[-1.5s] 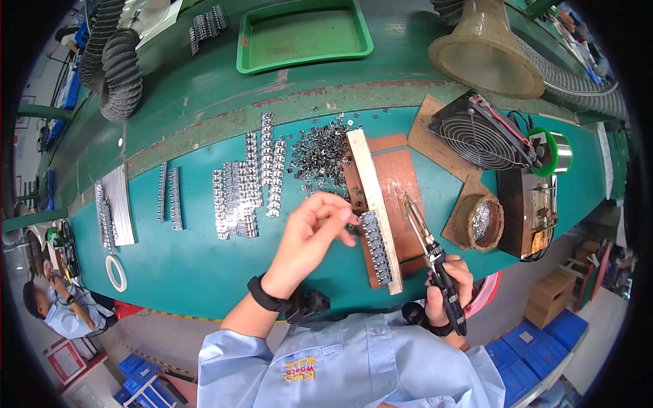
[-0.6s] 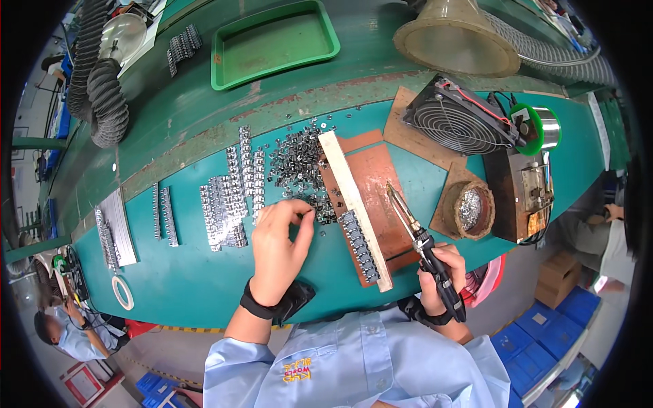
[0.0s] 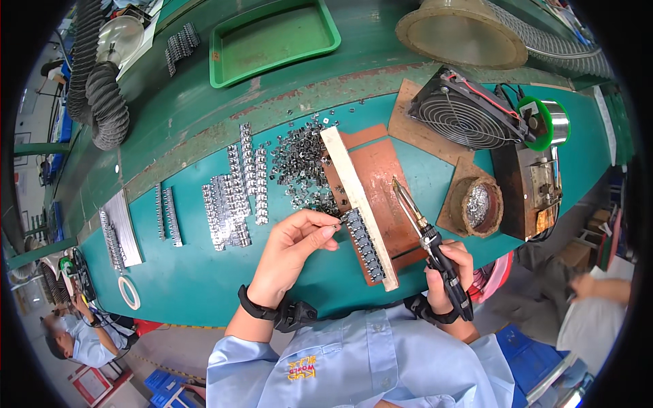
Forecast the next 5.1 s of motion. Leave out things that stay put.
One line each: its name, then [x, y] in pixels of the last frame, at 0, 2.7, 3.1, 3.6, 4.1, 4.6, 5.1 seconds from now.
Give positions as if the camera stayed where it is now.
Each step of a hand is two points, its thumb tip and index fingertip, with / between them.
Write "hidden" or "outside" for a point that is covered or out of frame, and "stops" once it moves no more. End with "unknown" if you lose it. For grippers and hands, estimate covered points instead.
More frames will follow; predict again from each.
black soldering iron: hidden [416, 275] [441, 253] [434, 250] [432, 251] stops
small black tactile switch: [338, 227] [350, 226] [351, 226] hidden hidden hidden hidden
small black tactile switch: hidden hidden hidden hidden [327, 234] [336, 243] [341, 243]
left hand: [329, 232]/[334, 223] [344, 228]/[341, 211] [345, 227]/[341, 210] [308, 230]/[305, 222] [322, 243]/[317, 236] [331, 246]/[335, 240] [336, 249]/[336, 237]

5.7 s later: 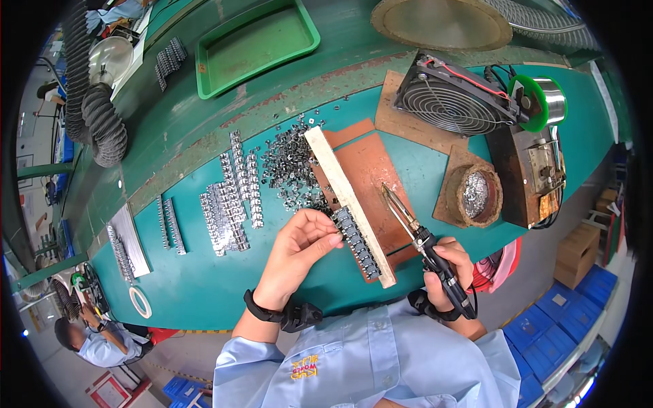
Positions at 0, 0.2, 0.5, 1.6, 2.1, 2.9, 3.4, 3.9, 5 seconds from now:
black soldering iron: [424, 243] [424, 243] [425, 243] [410, 276] [413, 277] [440, 256] [426, 246] stops
small black tactile switch: hidden hidden hidden hidden hidden hidden [326, 233] [336, 245] [344, 242]
left hand: [337, 239]/[330, 226] [340, 238]/[331, 225] [341, 237]/[331, 223] [340, 234]/[331, 225] [340, 234]/[331, 226] [340, 234]/[331, 228] [321, 234]/[321, 226] [331, 250]/[328, 245] [340, 246]/[332, 227]

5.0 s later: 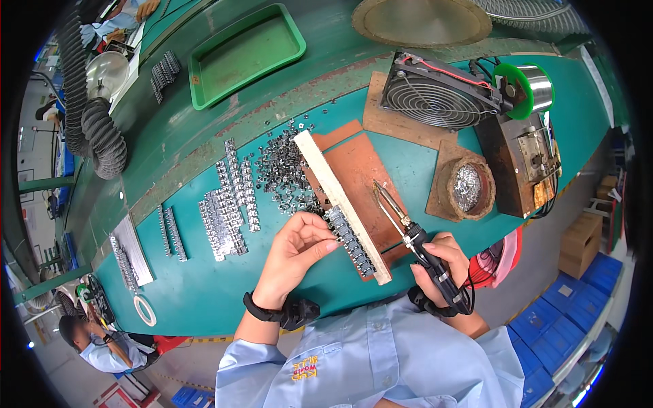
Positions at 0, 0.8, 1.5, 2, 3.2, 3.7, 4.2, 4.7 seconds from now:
black soldering iron: [416, 241] [414, 277] [411, 277] [415, 278] [416, 277] [430, 246] [426, 244] [422, 246]
small black tactile switch: hidden hidden hidden hidden hidden hidden [312, 223] [326, 248]
left hand: [335, 245]/[326, 227] [337, 243]/[330, 226] [339, 244]/[328, 224] [339, 244]/[329, 224] [303, 227]/[300, 223] [312, 230]/[310, 225] [309, 230]/[305, 226] [320, 250]/[323, 241]
right hand: [413, 266]/[428, 245] [413, 308]/[427, 279] [412, 305]/[423, 278] [416, 303]/[428, 278] [419, 305]/[431, 276] [426, 271]/[439, 247] [422, 269]/[436, 247] [421, 274]/[435, 251]

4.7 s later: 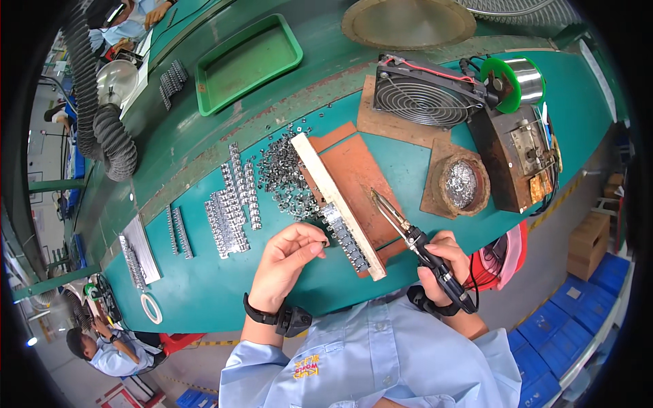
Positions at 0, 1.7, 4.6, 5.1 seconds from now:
black soldering iron: [417, 243] [416, 243] [443, 260] [480, 248]
small black tactile switch: [323, 244] [341, 244] [346, 243] hidden
left hand: [318, 245]/[320, 238] [337, 246]/[329, 237] [341, 245]/[347, 250] [299, 223]/[297, 222]
right hand: [417, 271]/[431, 247] [413, 268]/[427, 248] [436, 299]/[450, 275] [466, 267]/[488, 252]

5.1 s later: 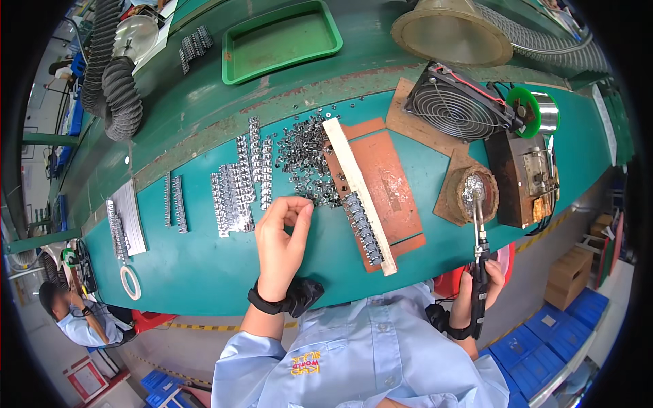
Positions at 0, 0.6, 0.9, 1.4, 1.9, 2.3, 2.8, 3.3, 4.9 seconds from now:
black soldering iron: [481, 257] [436, 246] [435, 245] [433, 245] [431, 245] [430, 245] [431, 246] [432, 261] [419, 283]
small black tactile switch: hidden hidden [322, 213] [336, 232] [356, 242] stops
left hand: [313, 209]/[310, 208] [321, 212]/[316, 205] [318, 216]/[325, 207] [329, 233]/[334, 225] [352, 246]/[341, 236] [351, 246]/[340, 237] [352, 245]/[342, 236] stops
right hand: [466, 274]/[488, 262] [422, 268]/[446, 253] [423, 266]/[445, 251] [420, 266]/[444, 252] [416, 265]/[442, 252] [415, 267]/[442, 252] [416, 266]/[441, 252] [421, 284]/[445, 264] [413, 311]/[430, 286]

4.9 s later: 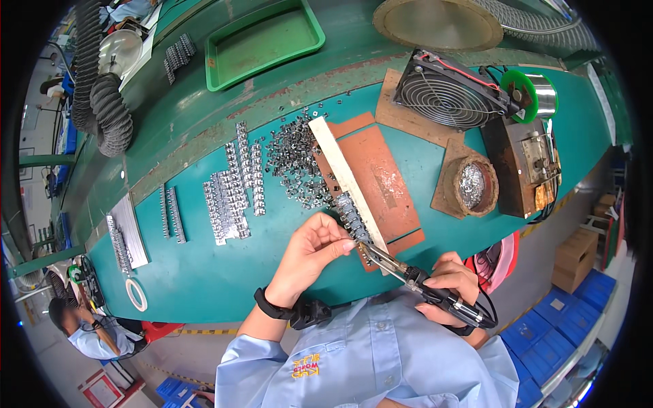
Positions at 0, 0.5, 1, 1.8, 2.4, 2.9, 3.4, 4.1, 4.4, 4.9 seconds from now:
black soldering iron: [418, 280] [418, 280] [436, 257] [428, 234] [428, 234] [427, 234] [426, 233] [427, 286] [419, 286] [421, 286]
small black tactile switch: hidden hidden hidden [331, 209] [328, 232] [350, 253] [356, 250] stops
left hand: [352, 243]/[339, 237] [352, 244]/[338, 237] [352, 245]/[339, 237] [320, 214]/[317, 209] [325, 238]/[321, 231] [343, 253]/[340, 244] [351, 251]/[343, 242] stops
right hand: [414, 310]/[430, 283] [413, 309]/[427, 283] [425, 288]/[444, 263] [421, 262]/[437, 240] [422, 261]/[438, 239] [421, 262]/[437, 241] [421, 263]/[437, 242] [425, 309]/[438, 289] [417, 309]/[427, 289] [420, 310]/[430, 289]

